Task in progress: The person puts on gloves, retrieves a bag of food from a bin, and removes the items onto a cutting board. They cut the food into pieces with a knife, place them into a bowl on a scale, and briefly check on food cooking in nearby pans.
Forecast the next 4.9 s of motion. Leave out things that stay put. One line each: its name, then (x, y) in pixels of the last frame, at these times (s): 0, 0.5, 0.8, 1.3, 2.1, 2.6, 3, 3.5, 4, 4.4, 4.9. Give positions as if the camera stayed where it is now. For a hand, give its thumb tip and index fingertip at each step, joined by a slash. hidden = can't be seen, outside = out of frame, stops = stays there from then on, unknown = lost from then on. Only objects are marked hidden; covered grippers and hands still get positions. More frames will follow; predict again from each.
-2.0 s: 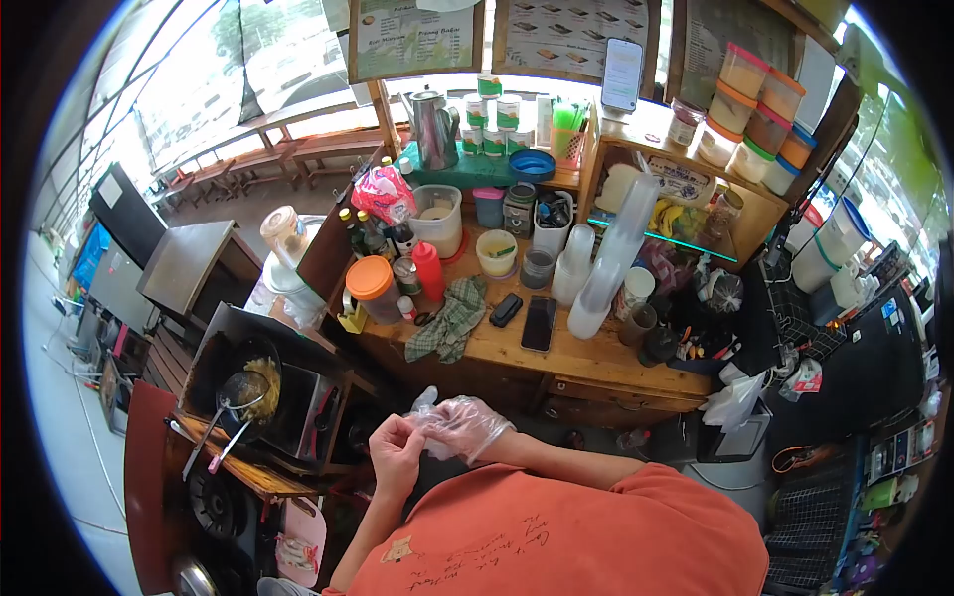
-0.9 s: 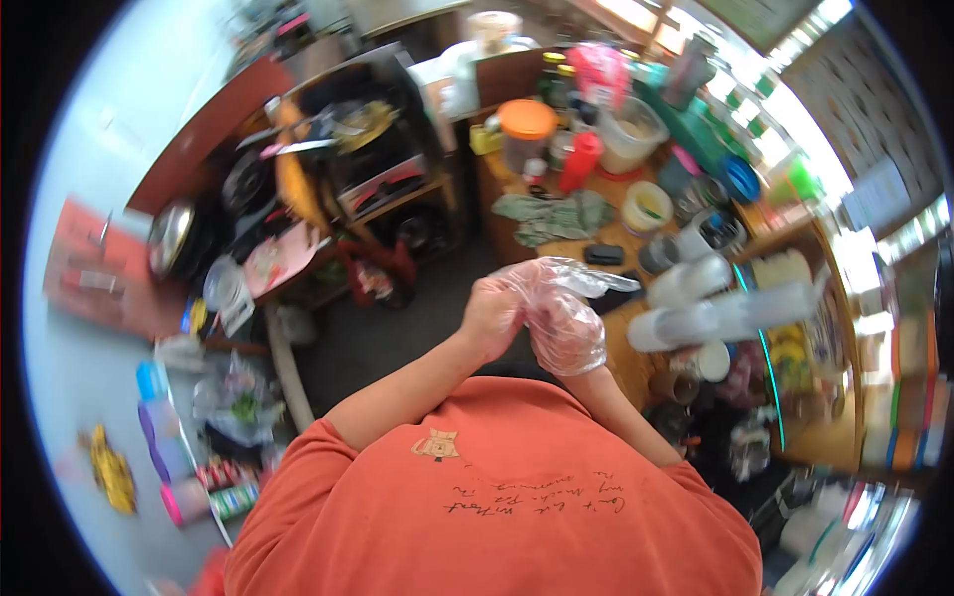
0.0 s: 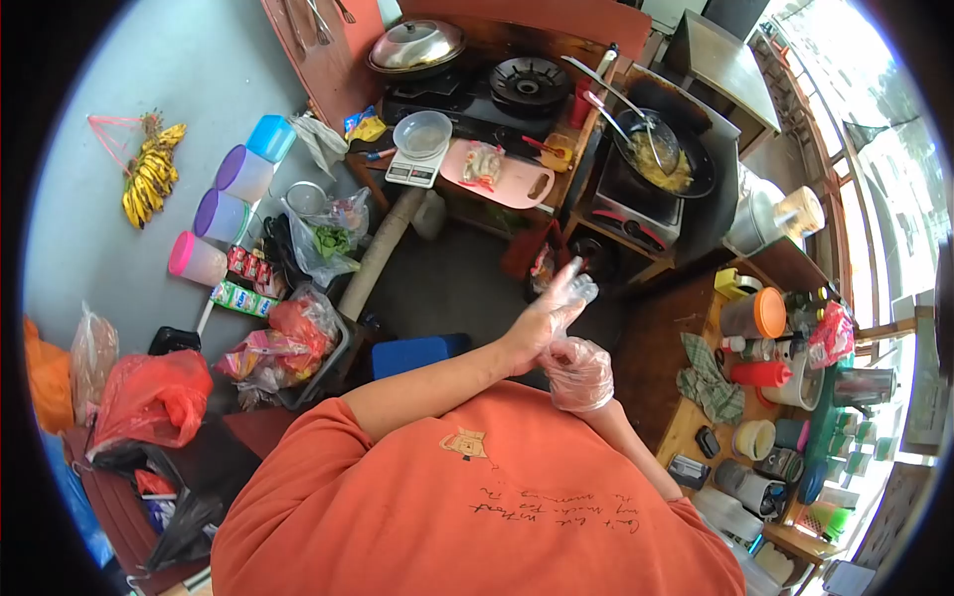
pink and yellow food packet: (261, 355) (261, 355) (261, 355) (261, 355) (235, 359) (248, 370) (350, 380) (413, 414) (368, 390) stops
left hand: (576, 294)/(581, 261) (458, 192)/(479, 198) (451, 156)/(443, 157) (350, 258)/(349, 259) (239, 351)/(246, 363) (264, 364)/(276, 376) (353, 382)/(363, 390) (441, 405)/(440, 408) (441, 428)/(435, 435) (430, 413)/(427, 416) (285, 353)/(283, 362)
right hand: (547, 359)/(548, 352) (467, 257)/(469, 257) (471, 219)/(468, 216) (434, 210)/(441, 210) (336, 179)/(344, 179) (368, 190)/(373, 189) (386, 202)/(390, 201) (394, 202)/(398, 199) (374, 217)/(378, 214) (358, 223)/(364, 218) (338, 230)/(346, 226)

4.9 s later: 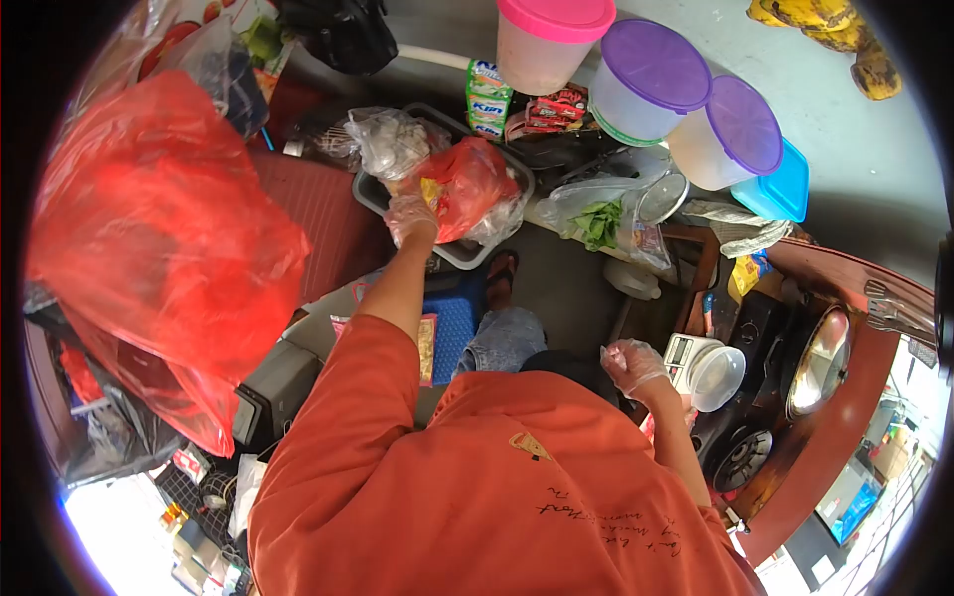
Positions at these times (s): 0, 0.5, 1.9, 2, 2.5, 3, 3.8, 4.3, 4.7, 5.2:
small red plastic bag of food packets: (465, 185) (453, 183) (464, 183) (466, 182) (478, 172) (543, 311) (603, 374) (603, 346) (629, 336) (617, 320)
clear plastic bag of red and white food packets: (498, 219) (498, 219) (498, 219) (498, 219) (498, 219) (498, 219) (498, 219) (498, 219) (498, 219) (494, 193)
left hand: (423, 198)/(411, 192) (387, 178)/(387, 171) (435, 163)/(430, 164) (432, 172)/(426, 174) (465, 169)/(462, 168) (547, 429)/(555, 423) (532, 440)/(538, 439) (544, 370)/(535, 367) (613, 328)/(612, 327) (495, 222)/(484, 216)
right hand: (607, 354)/(614, 352) (611, 353)/(618, 351) (621, 373)/(629, 365) (622, 374)/(630, 367) (629, 331)/(634, 326) (549, 250)/(559, 223) (682, 384)/(678, 379) (683, 372)/(676, 349) (679, 362)/(667, 352) (722, 389)/(679, 353)

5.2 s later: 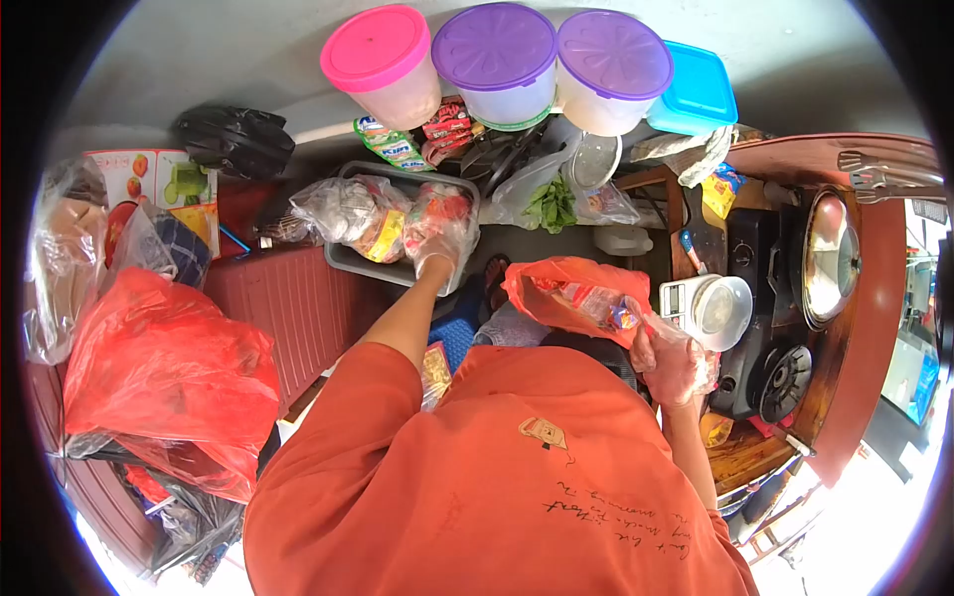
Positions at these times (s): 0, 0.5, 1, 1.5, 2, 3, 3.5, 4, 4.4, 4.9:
clear plastic bag of red and white food packets: (441, 218) (433, 225) (428, 235) (433, 223) (444, 220) (437, 226) stops
left hand: (453, 243)/(442, 241) (405, 235)/(403, 232) (403, 288)/(397, 279) (433, 234)/(429, 233) (465, 228)/(460, 226) (449, 267)/(439, 245) (421, 233)/(412, 224) (450, 237)/(448, 235) (461, 219)/(455, 208) (455, 232)/(444, 225)
right hand: (695, 337)/(640, 313) (677, 316)/(635, 325) (663, 311)/(627, 330) (653, 327)/(608, 313) (650, 342)/(610, 330) (644, 341)/(605, 332) (640, 329)/(608, 327) (638, 332)/(605, 329) (637, 342)/(609, 339) (641, 344)/(606, 335)

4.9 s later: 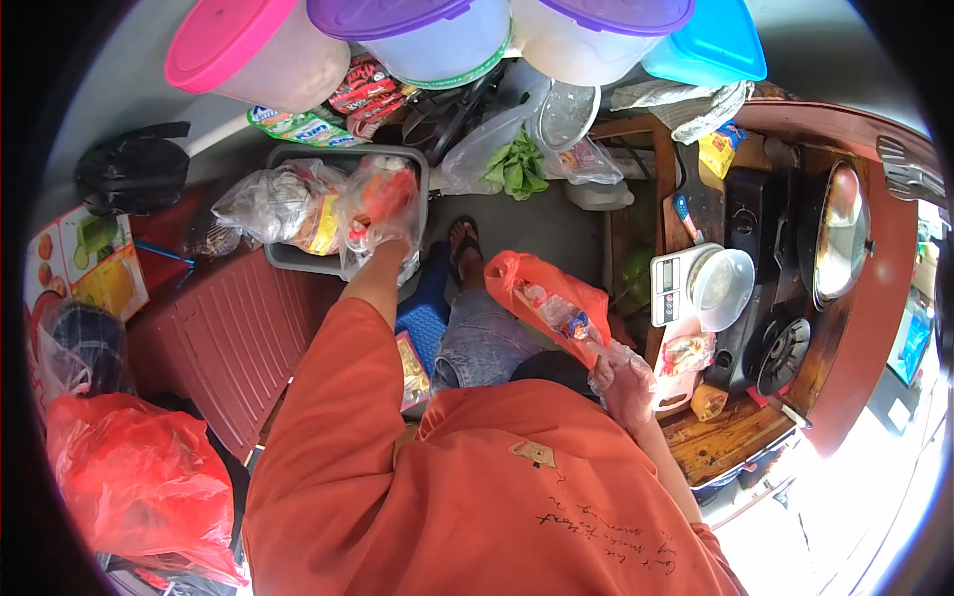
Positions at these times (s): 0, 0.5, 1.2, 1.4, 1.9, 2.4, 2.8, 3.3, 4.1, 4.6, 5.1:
small red plastic bag of food packets: (549, 302) (550, 312) (338, 310) (241, 320) (344, 227) (375, 219) stops
clear plastic bag of red and white food packets: (380, 207) (379, 221) (249, 374) (249, 374) hidden hidden hidden hidden hidden hidden hidden
cireng packet with black lettering: hidden (358, 227) (278, 299) (276, 321) (300, 319) (330, 298) (591, 355) (664, 447) (659, 450) (682, 430) (661, 373)
small food packet with red trim: (689, 353) (689, 353) (689, 353) (689, 353) (689, 353) (689, 353) (689, 353) (689, 353) (709, 380) (512, 337) (363, 231)
small clear plastic wrapper: hidden hidden (322, 335) (322, 350) (341, 357) (373, 350) (541, 403) (660, 438) (677, 388) (505, 400) (367, 277)
left hand: (406, 206)/(393, 199) (370, 234)/(351, 230) (286, 315)/(274, 311) (284, 335)/(273, 332) (308, 334)/(299, 330) (342, 324)/(323, 313) (581, 384)/(582, 351) (693, 430)/(704, 412) (707, 379)/(702, 373) (521, 357)/(507, 347) (341, 204)/(330, 214)
right hand: (637, 356)/(592, 337) (637, 342)/(592, 330) (469, 313)/(390, 292) (305, 265)/(253, 279) (369, 232)/(376, 235) (441, 266)/(467, 241) (609, 394)/(622, 342) (682, 455)/(684, 438) (677, 456)/(674, 441) (714, 427)/(703, 399) (706, 362)/(675, 338)

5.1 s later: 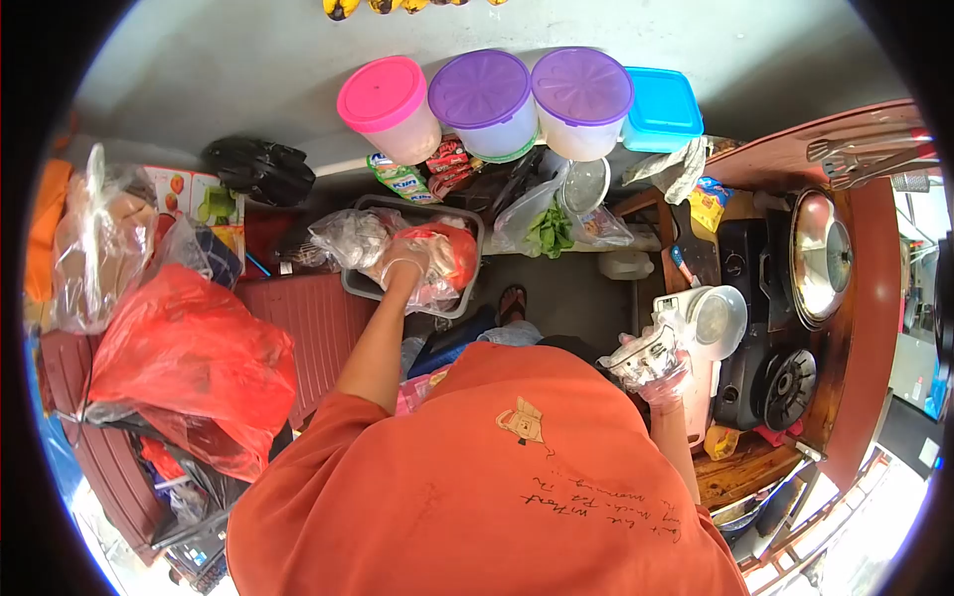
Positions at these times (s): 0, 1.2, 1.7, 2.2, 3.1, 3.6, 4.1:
cireng packet with black lettering: (645, 356) (687, 420) (689, 455) (683, 465) (695, 430) stops
small clear plastic wrapper: (431, 295) hidden hidden hidden (695, 393) (718, 399) (720, 401)
white dough pieces: hidden hidden hidden hidden (694, 393) (722, 383) (723, 385)
left hand: (421, 237)/(410, 245) (451, 238)/(441, 230) (674, 383)/(683, 373) (673, 358)/(676, 355) (724, 394)/(717, 383) (748, 389)/(742, 385) (743, 397)/(740, 394)
right hand: (682, 347)/(653, 326) (717, 422)/(709, 395) (709, 464)/(707, 448) (702, 472)/(700, 457) (705, 448)/(708, 433) (673, 457)/(669, 449) (710, 413)/(711, 410)

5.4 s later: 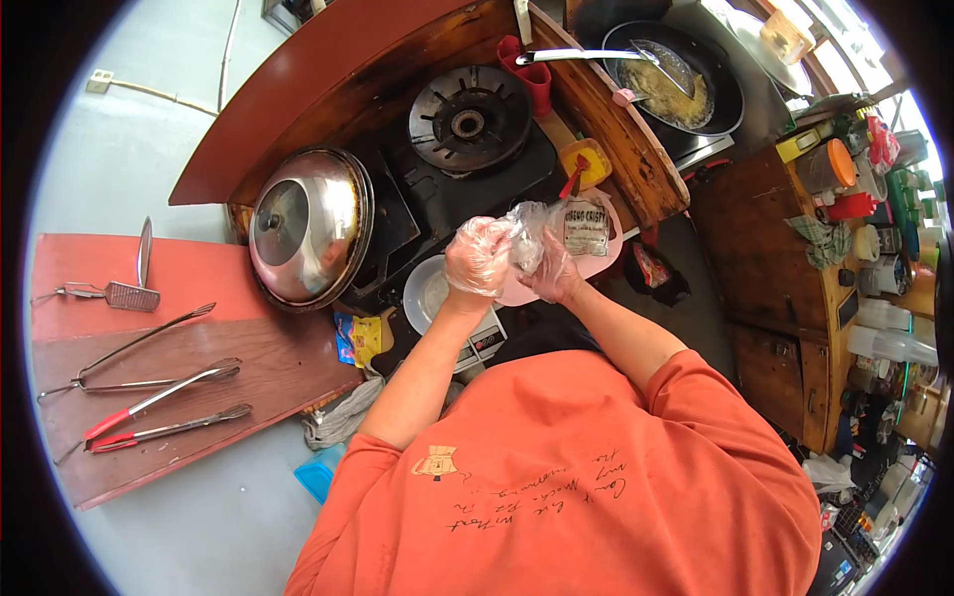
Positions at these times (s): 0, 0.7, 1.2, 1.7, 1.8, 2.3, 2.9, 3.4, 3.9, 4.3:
small clear plastic wrapper: (528, 235) (457, 270) (443, 266) (612, 287) (633, 291) (673, 266) (661, 271) hidden hidden hidden
left hand: (503, 233)/(507, 224) (431, 282)/(427, 277) (419, 290)/(418, 279) (594, 303)/(599, 282) (621, 302)/(627, 284) (667, 273)/(669, 271) (655, 275)/(658, 264) (726, 322)/(735, 291) (798, 327)/(822, 330) (825, 298)/(847, 269)
right hand: (546, 225)/(521, 226) (516, 262)/(525, 236) (532, 265)/(537, 229) (590, 292)/(579, 288) (632, 294)/(612, 294) (693, 290)/(694, 301) (693, 305)/(688, 309) (701, 288)/(705, 272) (812, 241)/(788, 218) (855, 243)/(823, 215)

